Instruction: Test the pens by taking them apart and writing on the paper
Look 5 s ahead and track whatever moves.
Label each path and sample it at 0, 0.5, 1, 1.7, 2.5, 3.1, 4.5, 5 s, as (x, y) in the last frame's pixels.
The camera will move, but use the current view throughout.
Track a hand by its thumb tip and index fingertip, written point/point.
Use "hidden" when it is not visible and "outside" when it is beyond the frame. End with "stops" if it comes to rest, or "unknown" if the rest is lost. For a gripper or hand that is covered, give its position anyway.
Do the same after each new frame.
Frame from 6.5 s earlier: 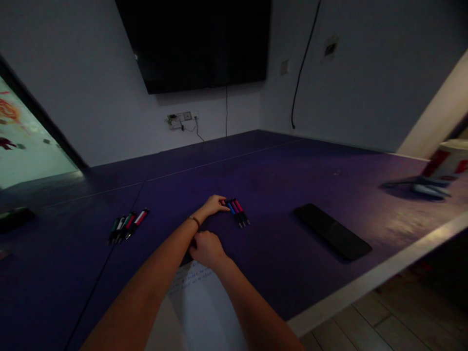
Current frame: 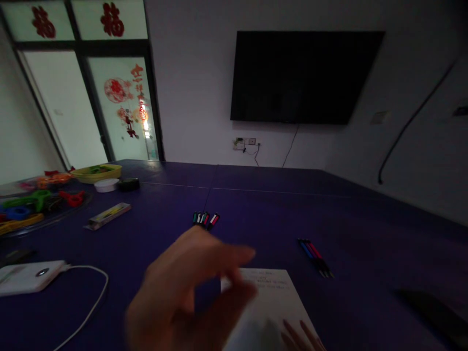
pink pen barrel: (214, 221) (214, 221) (214, 221) (221, 223) (266, 253) (263, 256) stops
black pen grip section with refill: hidden hidden hidden (215, 232) (258, 264) (265, 277) stops

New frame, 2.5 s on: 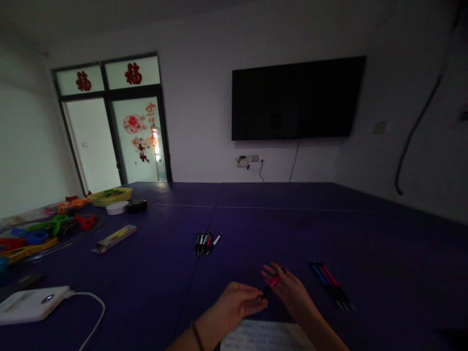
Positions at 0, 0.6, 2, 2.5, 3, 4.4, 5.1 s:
pink pen barrel: (275, 281) (272, 284) (272, 287) (272, 285) (273, 285) (265, 281) (253, 275)
black pen grip section with refill: (265, 293) (273, 310) (273, 311) (273, 309) (274, 309) (267, 305) (270, 280)
left hand: (258, 292)/(260, 292) (274, 302)/(275, 288) (252, 274)/(273, 290) (251, 273)/(270, 287) (249, 273)/(270, 287) (267, 290)/(272, 283) (257, 275)/(256, 275)
right hand: (279, 266)/(272, 265) (284, 267)/(268, 271) (291, 267)/(269, 269) (291, 267)/(267, 270) (280, 280)/(267, 277) (276, 296)/(262, 281) (275, 280)/(275, 282)

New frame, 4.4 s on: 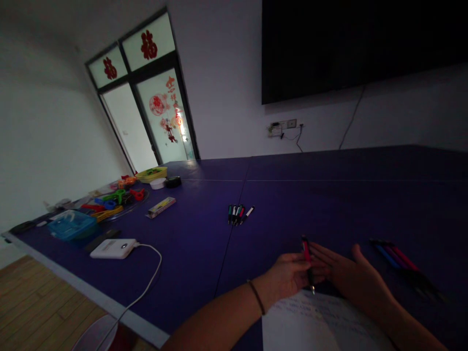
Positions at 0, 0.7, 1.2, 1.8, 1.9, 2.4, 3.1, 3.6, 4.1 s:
pink pen barrel: (307, 254) (292, 248) (297, 252) (289, 245) (288, 244) (289, 246) stops
black pen grip section with refill: (311, 278) (316, 255) (321, 257) (309, 252) (310, 252) stops
left hand: (312, 264)/(318, 258) (300, 249)/(298, 248) (304, 252)/(305, 249) (287, 238)/(294, 248) (286, 238)/(294, 247) (287, 238)/(294, 246) (292, 242)/(298, 251) (289, 240)/(295, 248) (289, 240)/(296, 247)
right hand: (323, 271)/(304, 255) (323, 255)/(321, 257) (329, 250)/(343, 281) (317, 257)/(320, 270) (321, 253)/(320, 267) (322, 251)/(315, 258) (316, 258)/(315, 262) (318, 257)/(317, 259) (321, 256)/(320, 256)

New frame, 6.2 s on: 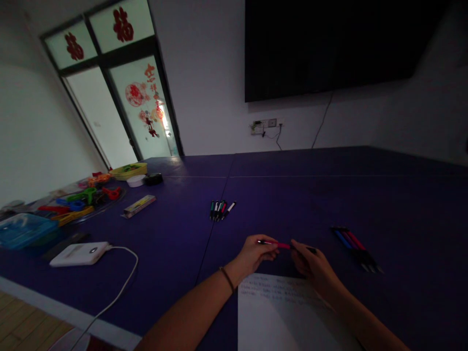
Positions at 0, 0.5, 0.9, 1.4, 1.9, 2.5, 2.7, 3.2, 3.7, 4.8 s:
black pen grip section with refill: (306, 250) (294, 253) (291, 251) (291, 251) (290, 256) (292, 258) (289, 256) (289, 257) (293, 261) (293, 263)
left hand: (277, 244)/(276, 244) (270, 236)/(266, 244) (266, 232)/(266, 242) (268, 237)/(269, 238) (268, 234)/(267, 240) (270, 235)/(269, 240) (269, 234)/(268, 240) (270, 235)/(269, 241) (275, 242)/(276, 243) (275, 242)/(274, 243)
right hand: (291, 241)/(297, 258) (289, 241)/(287, 254) (286, 244)/(284, 250) (288, 244)/(285, 252) (285, 247)/(283, 252) (287, 243)/(282, 258) (282, 251)/(285, 258) (280, 253)/(285, 261) (285, 245)/(285, 263) (284, 246)/(282, 259)

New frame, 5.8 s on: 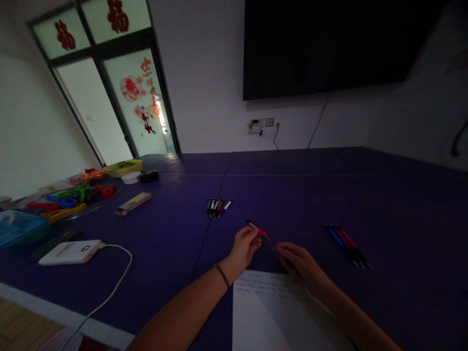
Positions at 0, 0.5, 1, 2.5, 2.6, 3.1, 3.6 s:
pink pen barrel: (257, 229) (254, 227) (271, 241) (273, 238) (273, 238) (272, 235) (274, 233)
black pen grip section with refill: (284, 256) (285, 256) (291, 251) (288, 253) (288, 254) (291, 250) (288, 254)
left hand: (259, 229)/(257, 233) (254, 227)/(253, 233) (272, 241)/(272, 247) (274, 238)/(271, 241) (273, 238)/(271, 241) (272, 240)/(271, 244) (277, 240)/(276, 243)
right hand: (278, 248)/(274, 251) (278, 247)/(276, 252) (289, 250)/(285, 254) (287, 252)/(283, 250) (286, 252)/(282, 251) (290, 249)/(288, 250) (278, 247)/(273, 250)

